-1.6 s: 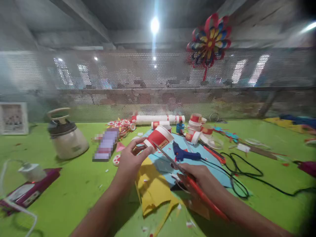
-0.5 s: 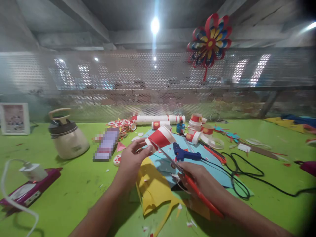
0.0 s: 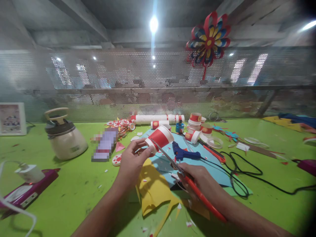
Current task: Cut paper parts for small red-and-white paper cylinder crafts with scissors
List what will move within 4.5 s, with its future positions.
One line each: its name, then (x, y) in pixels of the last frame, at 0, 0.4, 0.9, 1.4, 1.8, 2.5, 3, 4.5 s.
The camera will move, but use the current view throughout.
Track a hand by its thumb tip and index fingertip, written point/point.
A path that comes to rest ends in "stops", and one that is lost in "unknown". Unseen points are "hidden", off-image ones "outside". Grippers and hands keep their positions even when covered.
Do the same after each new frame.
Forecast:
red-handled scissors: (188, 180) (188, 181) (187, 180) (185, 178) (185, 177) (186, 181) (186, 180) (196, 167)
red-and-white paper cup: (160, 138) (160, 138) (160, 138) (159, 138) (158, 137) (160, 139) (152, 132) (162, 143)
left hand: (153, 146)/(148, 141) (149, 143)/(147, 141) (149, 144)/(146, 143) (150, 144)/(146, 144) (150, 145)/(146, 142) (151, 146)/(147, 143) (151, 146)/(147, 141) (152, 146)/(147, 134)
right hand: (181, 176)/(182, 184) (180, 176)/(182, 184) (178, 176)/(179, 184) (178, 175)/(176, 182) (178, 175)/(174, 180) (180, 179)/(177, 182) (180, 178)/(178, 183) (185, 167)/(180, 166)

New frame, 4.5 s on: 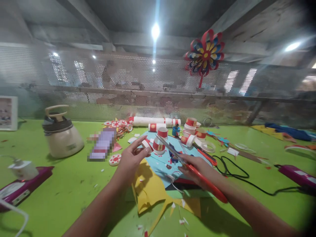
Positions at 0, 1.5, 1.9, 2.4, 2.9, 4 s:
red-handled scissors: (191, 168) (184, 184) stops
left hand: (151, 147)/(147, 135) (157, 153)/(152, 140) (154, 148)/(148, 138) (154, 149)/(149, 139) stops
right hand: (180, 167)/(176, 167) (184, 187)/(172, 175) (183, 185)/(173, 179) (181, 188)/(175, 181) (178, 188)/(170, 174) (177, 188)/(170, 174)

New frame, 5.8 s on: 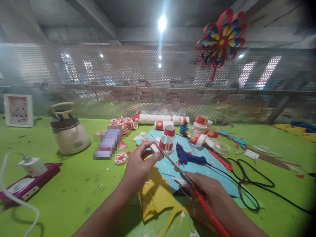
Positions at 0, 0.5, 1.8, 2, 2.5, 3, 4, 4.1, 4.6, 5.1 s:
right hand: (185, 199)/(177, 180) (183, 197)/(182, 192) (184, 196)/(183, 194) (182, 198)/(184, 194) (183, 197)/(180, 189) (184, 196)/(181, 190) (186, 197)/(186, 195) (185, 198)/(181, 189) (181, 201)/(182, 193) (184, 199)/(179, 185)

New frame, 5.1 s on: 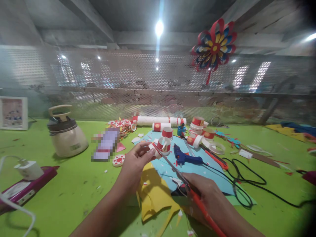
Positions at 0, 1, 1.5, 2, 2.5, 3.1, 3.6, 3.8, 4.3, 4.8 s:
right hand: (181, 198)/(176, 185) (180, 197)/(175, 184) (180, 196)/(180, 193) (182, 195)/(177, 187) (180, 197)/(180, 191) (182, 195)/(180, 193) (183, 195)/(181, 195) (182, 194)/(182, 195) (181, 199)/(180, 191) (181, 196)/(180, 192)

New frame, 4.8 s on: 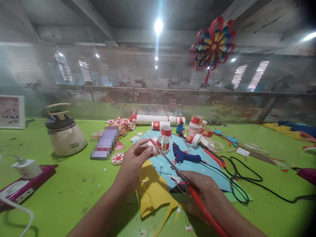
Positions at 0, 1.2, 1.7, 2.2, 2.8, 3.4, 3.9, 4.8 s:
left hand: (154, 146)/(152, 140) (157, 148)/(153, 142) (160, 150)/(155, 142) (157, 149)/(153, 142) (159, 150)/(155, 143) (160, 150)/(155, 143) (161, 152)/(155, 142) (158, 149)/(155, 142)
right hand: (180, 193)/(179, 189) (182, 195)/(175, 179) (179, 194)/(178, 188) (181, 194)/(175, 180) (182, 194)/(177, 181) (184, 190)/(175, 180) (180, 194)/(180, 189) (183, 191)/(178, 185)

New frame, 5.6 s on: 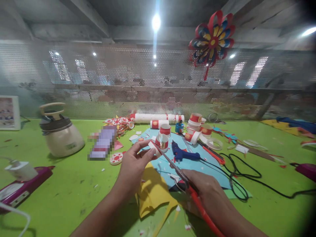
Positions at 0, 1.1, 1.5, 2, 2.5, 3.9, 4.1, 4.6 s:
red-handled scissors: (189, 186) (190, 185) (189, 184) (189, 184) (195, 176) (182, 171) (181, 171) (184, 162)
round white paper cup base: (153, 148) (154, 148) (153, 147) (154, 148) (154, 146) (164, 164) (165, 163) (152, 158)
left hand: (155, 148)/(153, 141) (159, 150)/(153, 142) (157, 150)/(152, 140) (159, 152)/(155, 141) (157, 150)/(152, 140) (172, 172)/(165, 146) (170, 169)/(165, 151) (158, 160)/(156, 153)
right hand: (183, 186)/(180, 187) (182, 185)/(176, 179) (183, 185)/(175, 179) (184, 187)/(174, 173) (191, 176)/(182, 172) (181, 168)/(179, 160) (181, 168)/(179, 160) (183, 162)/(182, 154)

